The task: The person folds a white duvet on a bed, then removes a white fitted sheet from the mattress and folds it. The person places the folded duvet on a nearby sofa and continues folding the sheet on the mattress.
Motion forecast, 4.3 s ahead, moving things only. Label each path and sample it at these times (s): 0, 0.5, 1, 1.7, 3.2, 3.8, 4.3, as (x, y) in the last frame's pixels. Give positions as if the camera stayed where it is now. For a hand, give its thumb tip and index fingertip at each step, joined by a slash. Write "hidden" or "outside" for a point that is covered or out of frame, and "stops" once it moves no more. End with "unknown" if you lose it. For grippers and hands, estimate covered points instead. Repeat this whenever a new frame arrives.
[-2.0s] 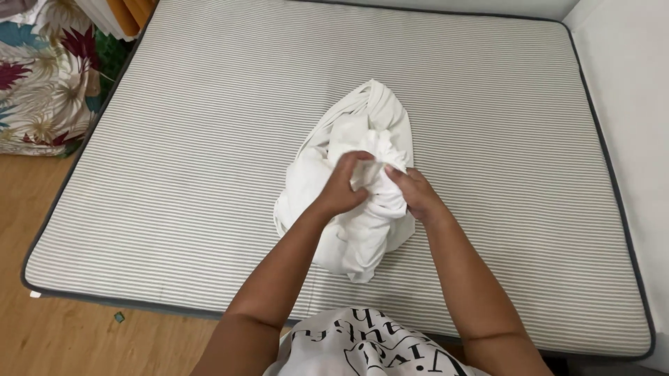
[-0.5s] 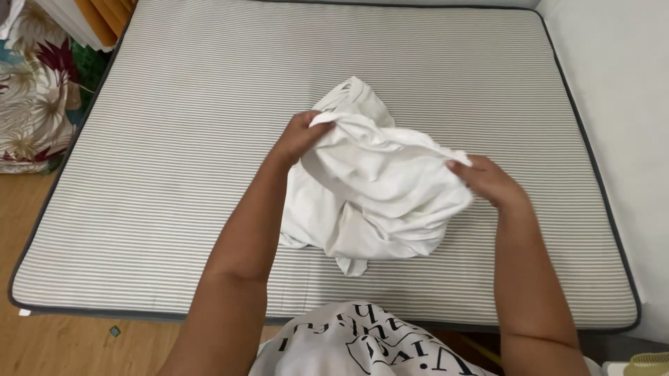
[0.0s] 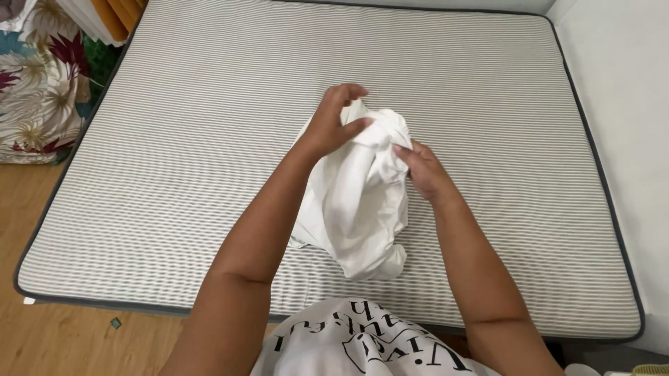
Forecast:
white fitted sheet: (353, 190) (363, 178) (361, 180) (355, 190) (365, 183) (363, 178) (349, 180)
left hand: (370, 121)/(365, 99) (371, 176)/(371, 157) (298, 119)/(299, 124) (311, 134)/(320, 136) (322, 140)/(311, 119) (358, 161)/(364, 155) (356, 106)/(366, 99)
right hand: (393, 150)/(384, 149) (440, 130)/(416, 116) (481, 140)/(465, 136) (390, 189)/(382, 177) (431, 154)/(425, 131) (399, 155)/(396, 135) (356, 223)/(348, 204)

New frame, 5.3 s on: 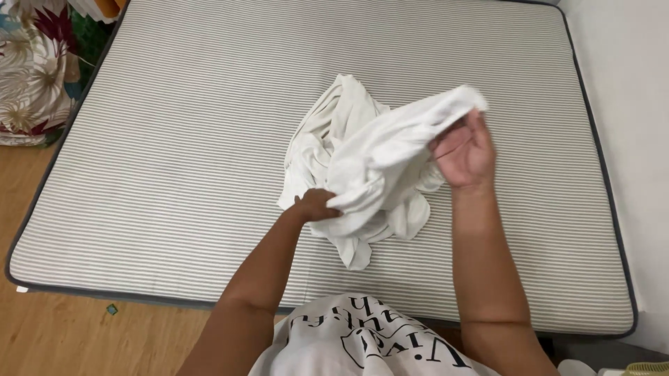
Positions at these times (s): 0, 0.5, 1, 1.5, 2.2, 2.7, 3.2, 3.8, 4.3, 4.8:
white fitted sheet: (366, 172) (379, 160) (390, 159) (359, 165) (354, 175) (355, 178) (316, 168) (341, 174) (349, 173) (343, 173)
left hand: (342, 216)/(337, 193) (280, 106)/(286, 105) (307, 105)/(322, 108) (271, 95)/(317, 85) (295, 149)/(282, 145) (328, 140)/(336, 132) (189, 105)/(205, 90) (351, 171)/(347, 135) (344, 141)/(348, 129) (298, 149)/(286, 112)
right hand: (477, 112)/(459, 101) (535, 127)/(555, 126) (535, 100)/(557, 80) (426, 138)/(422, 129) (416, 132)/(415, 127) (376, 149)/(367, 129) (397, 173)/(403, 161) (387, 156)/(384, 149) (400, 155)/(400, 137) (415, 148)/(400, 138)

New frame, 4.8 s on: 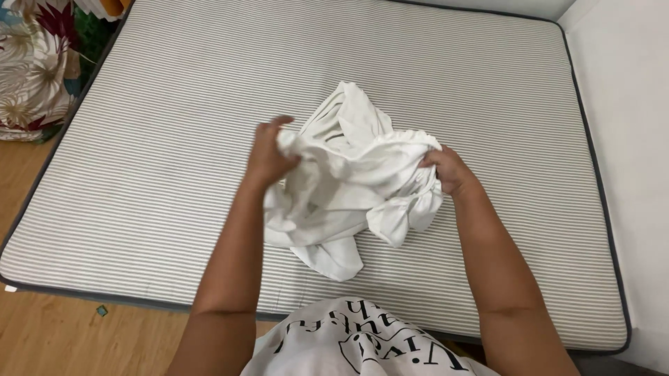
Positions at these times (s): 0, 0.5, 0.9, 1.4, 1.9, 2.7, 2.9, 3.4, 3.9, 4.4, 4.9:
white fitted sheet: (348, 183) (358, 179) (345, 176) (351, 178) (364, 185) (361, 178) (356, 180) (357, 182) (359, 181) (353, 179) (368, 172)
left hand: (304, 159)/(294, 123) (359, 144)/(354, 137) (277, 123)/(296, 125) (375, 193)/(377, 142) (356, 166)/(374, 181) (327, 152)/(331, 133) (344, 162)/(348, 140) (348, 163)/(338, 132) (341, 148)/(338, 139) (350, 144)/(351, 136) (332, 111)/(328, 123)
right hand: (419, 160)/(405, 149) (406, 157)/(401, 140) (442, 151)/(445, 139) (410, 140)/(386, 146) (414, 124)/(417, 118) (458, 158)/(460, 159) (427, 169)/(434, 160) (398, 187)/(402, 178) (424, 170)/(439, 158) (392, 182)/(398, 174) (465, 126)/(479, 105)

